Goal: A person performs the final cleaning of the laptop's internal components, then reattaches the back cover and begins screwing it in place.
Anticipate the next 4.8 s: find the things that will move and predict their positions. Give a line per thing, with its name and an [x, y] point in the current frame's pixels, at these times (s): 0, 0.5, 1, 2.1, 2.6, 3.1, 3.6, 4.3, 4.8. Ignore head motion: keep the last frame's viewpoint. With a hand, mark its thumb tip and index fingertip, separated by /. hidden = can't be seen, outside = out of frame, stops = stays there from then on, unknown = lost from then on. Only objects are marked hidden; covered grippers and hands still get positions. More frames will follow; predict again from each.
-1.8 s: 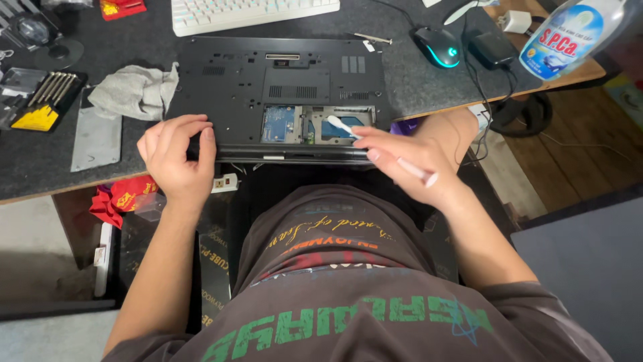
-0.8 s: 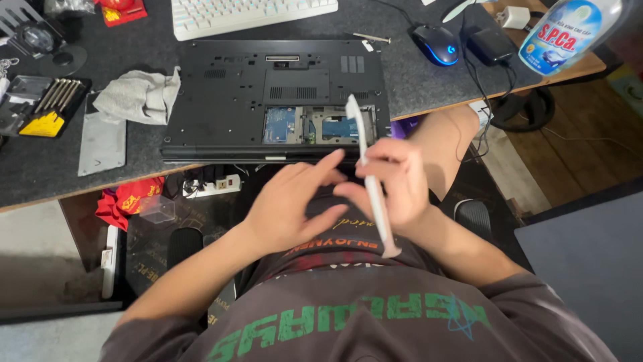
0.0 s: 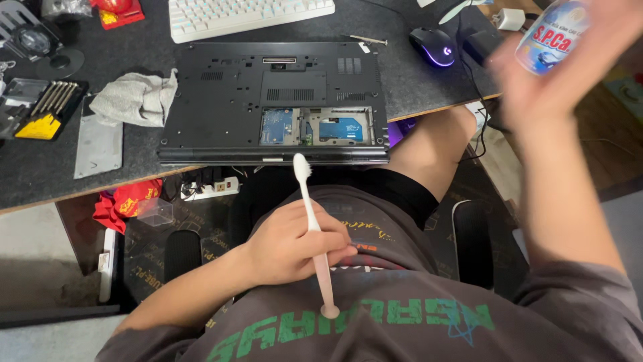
pink and white toothbrush: [315, 233] [310, 206] [242, 161] [257, 175] [266, 175] [264, 177] [339, 164] [218, 126] [224, 129]
S.P.Ca spray bottle: [555, 36] hidden hidden [477, 130] [523, 73] [553, 34] stops
black backlit computer mouse: [433, 46] [433, 46] [433, 46] [433, 46] [433, 46] [433, 46] [433, 46] [413, 50] [408, 46]
left hand: [355, 258]/[344, 252] [351, 260]/[329, 240] [312, 230]/[269, 188] [291, 257]/[272, 213] [293, 249]/[276, 213] [302, 248]/[278, 211] [349, 246]/[348, 231] [285, 181]/[268, 181] [287, 177]/[272, 178]

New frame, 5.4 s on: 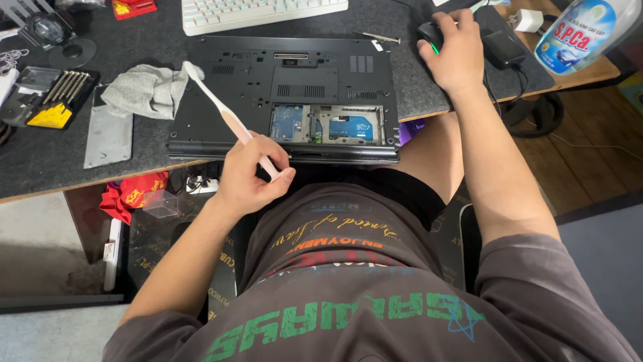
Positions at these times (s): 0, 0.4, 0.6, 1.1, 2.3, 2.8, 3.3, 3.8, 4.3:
pink and white toothbrush: [233, 121] [244, 123] [247, 127] [253, 130] [176, 73] [133, 22] [153, 3] stops
white keyboard: [264, 12] [264, 12] [264, 12] [264, 12] [264, 12] [264, 12] [263, 10] outside [249, 2]
left hand: [294, 172]/[282, 170] [281, 171]/[269, 172] [282, 169]/[267, 175] [291, 169]/[273, 185] [244, 133]/[240, 131] [183, 45]/[195, 40] [190, 18]/[181, 4] [191, 23]/outside [164, 23]/[169, 9]
right hand: [422, 46]/[435, 17] [415, 53]/[426, 27] [416, 53]/[426, 28] [416, 52]/[427, 28] [428, 48]/[435, 24] [423, 47]/[426, 28] [349, 11]/outside outside outside

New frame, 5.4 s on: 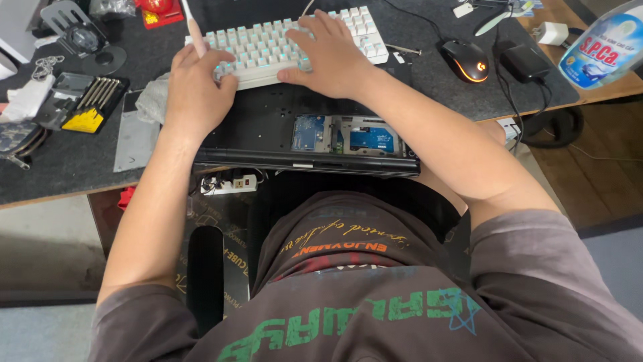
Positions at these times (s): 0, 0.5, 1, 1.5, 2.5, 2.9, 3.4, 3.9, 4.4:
pink and white toothbrush: [194, 28] [196, 20] [174, 26] [198, 12] [142, 80] [127, 94] stops
left hand: [226, 83]/[234, 64] [233, 88]/[238, 66] [212, 78]/[217, 66] [232, 75]/[236, 53] [159, 90]/[158, 83] [227, 66]/[205, 39] [264, 68]/[247, 43] [250, 89]/[219, 62] [262, 89]/[243, 58]
right hand: [283, 80]/[288, 36] [275, 96]/[278, 72] [272, 81]/[282, 56] [273, 90]/[279, 69] [313, 63]/[329, 30] [289, 80]/[297, 44] [289, 84]/[295, 45] [277, 96]/[279, 59] [272, 93]/[272, 56]

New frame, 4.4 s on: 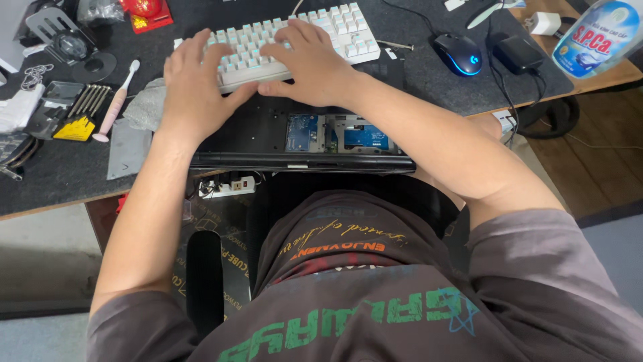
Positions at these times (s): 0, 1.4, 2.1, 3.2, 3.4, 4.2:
pink and white toothbrush: [117, 101] [117, 101] [117, 101] [116, 94] [118, 96] [436, 89]
white keyboard: [275, 47] [276, 10] [289, 19] [306, 36] stops
left hand: [253, 90]/[233, 59] outside [224, 41]/[197, 32] [123, 101]/[109, 103] [126, 96]/[105, 112] [357, 189]/[345, 154]
right hand: [264, 94]/[263, 56] [331, 36]/outside [359, 8]/[378, 6] [465, 43]/[470, 30] [449, 50]/[451, 36] [425, 120]/[437, 64]

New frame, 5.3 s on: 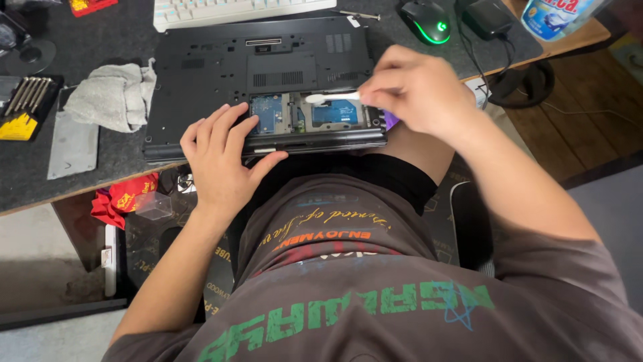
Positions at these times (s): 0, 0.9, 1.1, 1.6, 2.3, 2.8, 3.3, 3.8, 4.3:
pink and white toothbrush: [367, 96] [408, 116] [392, 96] [402, 88] [414, 101] [384, 104] [340, 122] [336, 115] [341, 121]
black laptop: [261, 88] [267, 81] [268, 80] [271, 56] [269, 72] stops
left hand: [288, 155]/[255, 127] [298, 145]/[264, 123] [301, 139]/[265, 118] [297, 107]/[267, 86] [306, 128]/[280, 119] [308, 128]/[284, 119] stops
right hand: [366, 109]/[361, 106] [421, 126]/[418, 126] [417, 111]/[420, 119] [417, 101]/[398, 81] [408, 144]/[400, 114] [381, 120]/[376, 103] [342, 139]/[330, 123] [340, 130]/[327, 119] [353, 137]/[335, 122]

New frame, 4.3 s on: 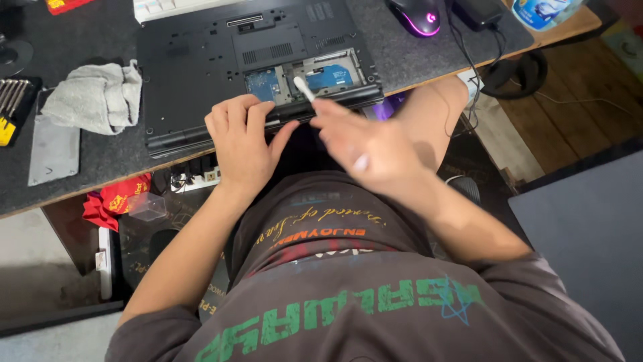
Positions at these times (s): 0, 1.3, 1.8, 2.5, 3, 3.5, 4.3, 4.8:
pink and white toothbrush: [327, 118] [331, 110] [347, 82] [363, 60] [410, 61] [371, 95] [364, 120] [325, 101]
black laptop: [253, 69] [256, 67] [197, 38] [197, 38] [197, 38] [197, 38] [249, 72] [248, 69]
right hand: [339, 133]/[321, 119] [337, 128]/[321, 120] [354, 106]/[340, 86] [381, 80]/[378, 63] [425, 74]/[426, 64] [379, 102]/[384, 100] [368, 128]/[357, 115] [332, 117]/[317, 109]

